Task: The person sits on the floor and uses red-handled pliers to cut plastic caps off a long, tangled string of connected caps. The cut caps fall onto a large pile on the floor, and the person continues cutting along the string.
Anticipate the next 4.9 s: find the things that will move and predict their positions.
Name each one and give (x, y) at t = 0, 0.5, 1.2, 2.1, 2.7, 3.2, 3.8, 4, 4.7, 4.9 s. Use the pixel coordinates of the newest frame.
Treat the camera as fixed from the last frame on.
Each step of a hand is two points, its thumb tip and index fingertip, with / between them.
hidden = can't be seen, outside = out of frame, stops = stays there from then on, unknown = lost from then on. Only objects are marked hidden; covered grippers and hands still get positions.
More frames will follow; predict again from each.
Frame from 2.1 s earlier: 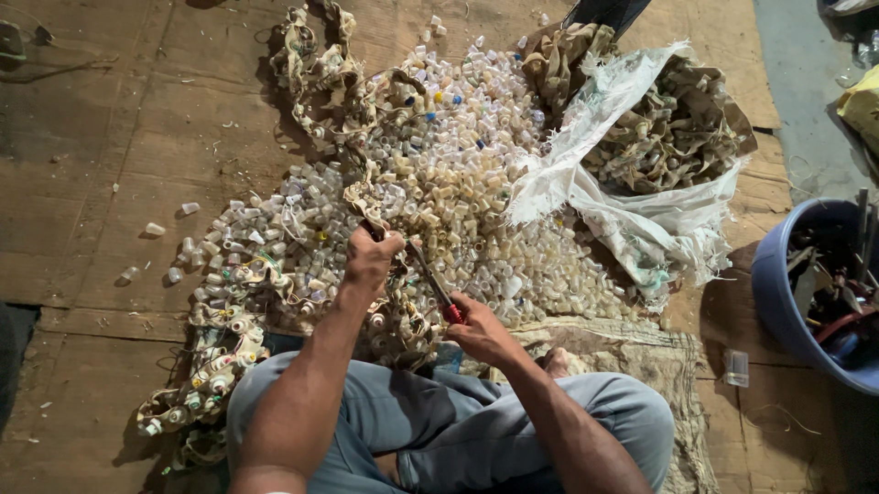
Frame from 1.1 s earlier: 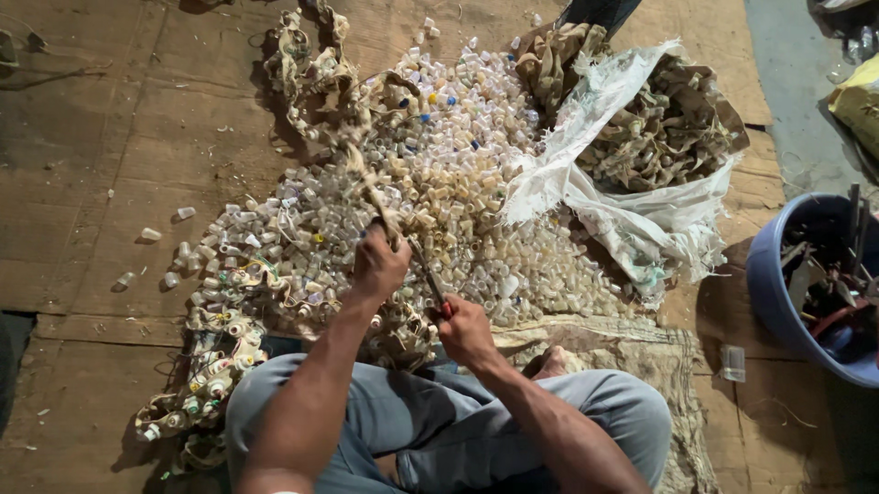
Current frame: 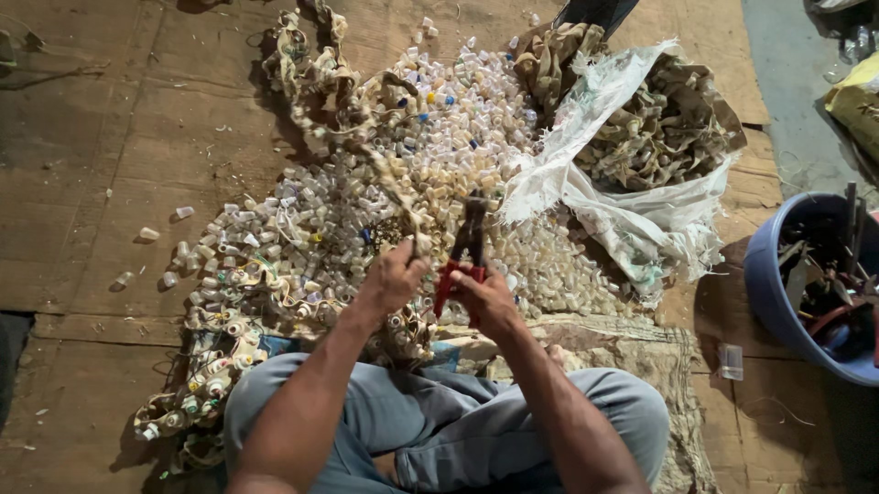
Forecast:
red-handled pliers: (466, 255) (476, 246) (474, 248) (465, 273) (450, 283) (436, 288) (442, 290) (439, 287) (446, 285) (448, 284)
long tangled string of plastic caps: (412, 236) (428, 248) (402, 248) (369, 232) (367, 230) (374, 230) (405, 230) (406, 229) (369, 221) (369, 221)
left hand: (418, 256)/(419, 263) (441, 269)/(435, 271) (437, 268)/(438, 267) (403, 251)/(395, 241) (399, 239)/(373, 225) (400, 242)/(364, 230) (413, 248)/(399, 231) (412, 242)/(398, 229) (395, 233)/(378, 222) (394, 232)/(357, 218)
right hand: (457, 279)/(458, 261) (450, 272)/(461, 261) (453, 268)/(462, 257) (469, 303)/(450, 275) (467, 333)/(449, 268) (461, 329)/(438, 276) (457, 327)/(443, 277) (443, 311)/(445, 300) (437, 301)/(444, 307) (436, 305)/(437, 300)

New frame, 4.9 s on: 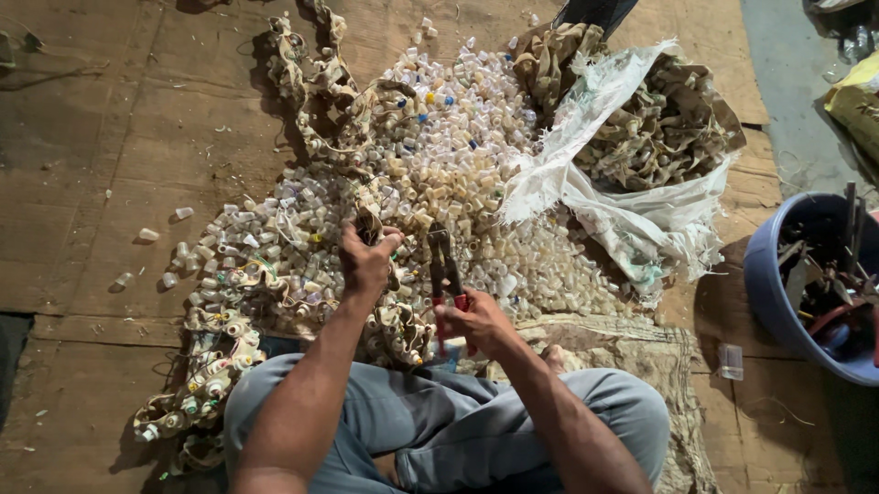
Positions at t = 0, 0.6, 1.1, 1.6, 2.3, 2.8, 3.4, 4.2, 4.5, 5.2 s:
red-handled pliers: (448, 285) (474, 251) (475, 245) (484, 246) (460, 296) (461, 271) (449, 282) (425, 304) (425, 304) (434, 296)
long tangled string of plastic caps: (368, 222) (415, 250) (431, 265) (410, 247) (382, 237) (374, 232) (359, 229) (378, 234) stops
left hand: (394, 233)/(357, 220) (416, 260)/(426, 274) (438, 282)/(423, 288) (427, 265)/(426, 261) (410, 248)/(397, 242) (402, 244)/(386, 240) (373, 234)/(384, 244) (403, 238)/(383, 237) stops
right hand: (436, 307)/(436, 302) (458, 274)/(452, 262) (451, 267)/(461, 250) (458, 266)/(473, 248) (457, 304)/(459, 297) (451, 306)/(456, 278) (464, 311)/(433, 287) (434, 344)/(417, 305) (434, 343)/(420, 296) (423, 321)/(430, 316)

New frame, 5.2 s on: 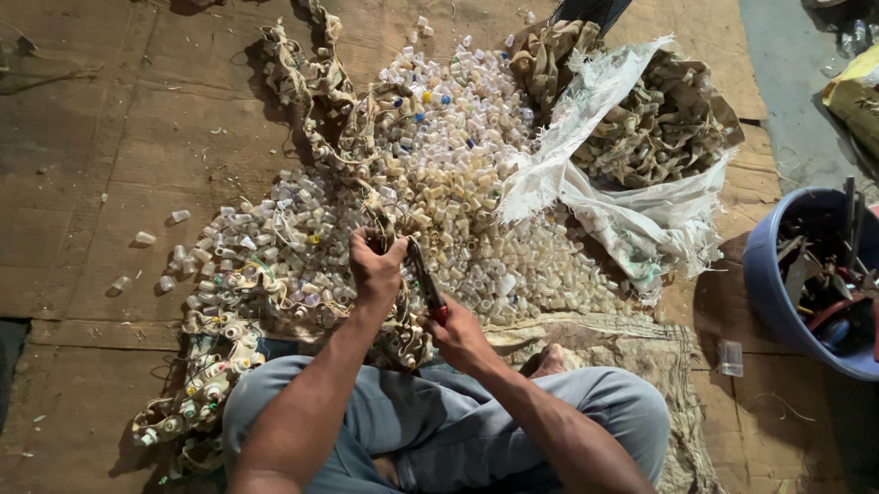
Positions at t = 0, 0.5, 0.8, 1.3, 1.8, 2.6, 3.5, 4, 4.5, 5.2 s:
red-handled pliers: (431, 294) (448, 283) (447, 280) (470, 255) (469, 240) (477, 260) (484, 273) (443, 290) (440, 290) (436, 287)
long tangled string of plastic caps: (380, 231) (376, 229) (384, 229) (410, 249) (430, 264) (406, 249) (377, 236) (369, 231) (372, 232) (377, 233)
left hand: (403, 238)/(379, 232) (395, 237)/(378, 226) (399, 242)/(393, 235) (424, 268)/(416, 272) (438, 286)/(427, 271) (431, 262)/(423, 255) (410, 247)/(398, 234) (401, 244)/(381, 233) (403, 246)/(391, 236) (398, 260)/(369, 236)
right hand: (421, 319)/(428, 314) (440, 296)/(445, 312) (444, 306)/(443, 305) (450, 274)/(455, 260) (449, 262)/(456, 251) (465, 257)/(465, 257) (477, 302)/(463, 268) (464, 326)/(446, 282) (463, 330)/(444, 279) (459, 322)/(443, 288)

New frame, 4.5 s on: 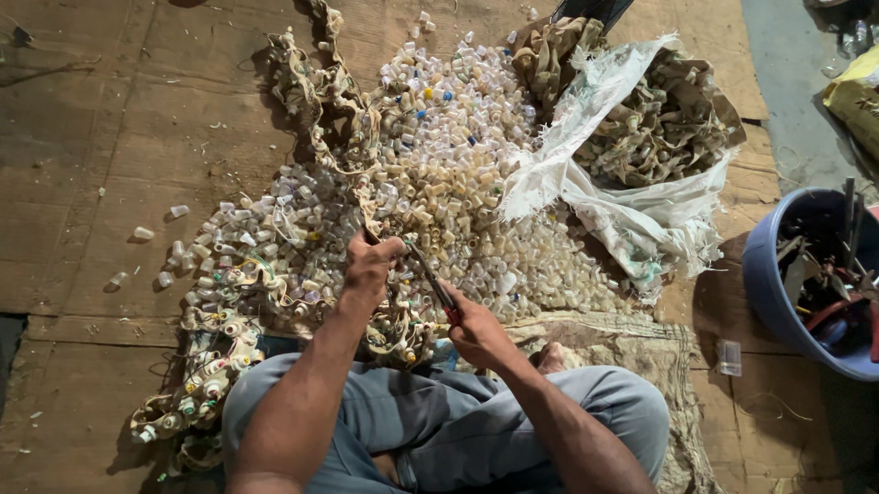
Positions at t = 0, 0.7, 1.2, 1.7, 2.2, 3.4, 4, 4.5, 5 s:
red-handled pliers: (438, 288) (434, 286) (456, 291) (457, 276) (474, 252) (470, 269) (484, 260) (462, 273) (430, 305)
long tangled string of plastic caps: (371, 229) (375, 230) (378, 232) (401, 239) (425, 258) (391, 240) (373, 235) stops
left hand: (401, 244)/(390, 234) (396, 258)/(367, 234) (401, 253)/(397, 237) (409, 259)/(414, 265) (427, 281)/(422, 280) (426, 256)/(422, 262) (408, 240)/(398, 250) stops
right hand: (461, 329)/(443, 277) (457, 321)/(441, 287) (442, 296)/(446, 309) (440, 302)/(431, 278) (448, 273)/(456, 261) (460, 270)/(456, 271) (475, 288)/(466, 285) (462, 314)/(452, 261) (442, 352)/(428, 297)

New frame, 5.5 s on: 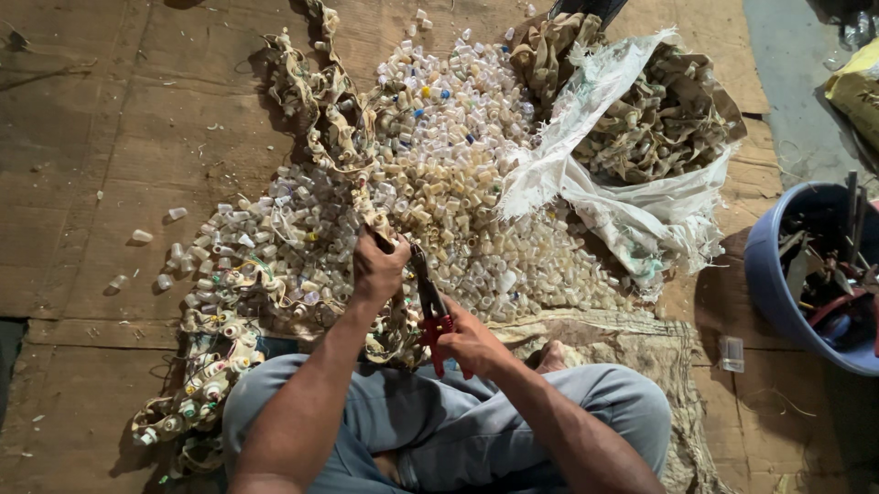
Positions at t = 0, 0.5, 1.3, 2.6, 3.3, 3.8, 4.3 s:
red-handled pliers: (433, 305) (435, 302) (430, 301) (433, 283) (436, 278) (432, 283) (424, 294)
long tangled string of plastic caps: (379, 231) (382, 229) (387, 230) (375, 226) (373, 226) (365, 224) (360, 221)
left hand: (405, 243)/(393, 241) (408, 243)/(394, 236) (411, 250)/(387, 229) (404, 242)/(385, 240) (401, 242)/(384, 245) (397, 236)/(370, 235) (372, 216)/(373, 223)
right hand: (443, 346)/(430, 291) (443, 338)/(424, 296) (442, 338)/(430, 283) (425, 304)/(433, 310) (435, 287)/(441, 290) (427, 301)/(437, 309) (415, 316)/(423, 324)

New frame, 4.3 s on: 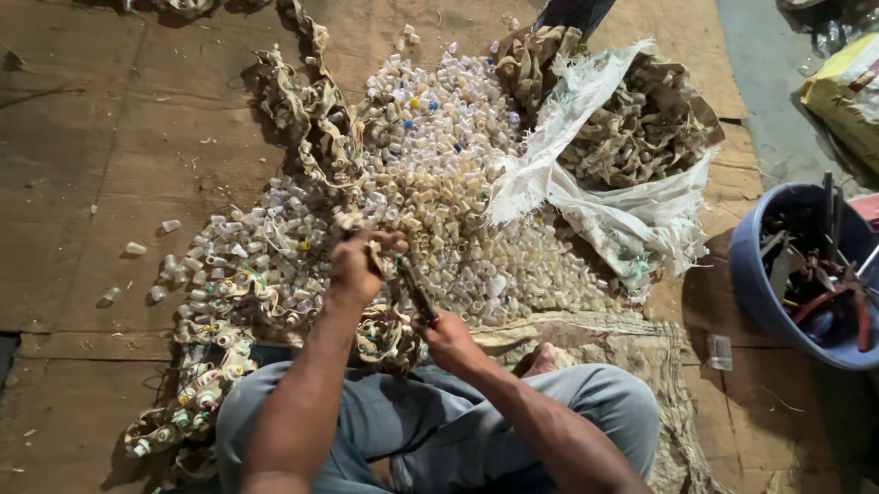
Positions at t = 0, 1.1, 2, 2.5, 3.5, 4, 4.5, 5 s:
red-handled pliers: (419, 299) (437, 318) (437, 266) (510, 240) (488, 243) (487, 256) (418, 294) (411, 297)
long tangled string of plastic caps: (354, 228) (334, 220) (347, 240) (347, 243) (373, 294) (280, 264) (267, 334) (224, 299)
left hand: (366, 223)/(367, 230) (359, 222)/(362, 228) (374, 234)/(361, 262) (346, 225)/(370, 233) (357, 305)/(360, 283) (118, 298)/(100, 262) (199, 412)/(128, 356) (78, 363)/(56, 318)
right hand: (410, 321)/(419, 329) (422, 333)/(426, 339) (422, 287)/(416, 290) (488, 280)/(498, 261) (478, 235)/(472, 241) (482, 239)/(475, 243) (411, 280)/(406, 291) (408, 283)/(399, 294)

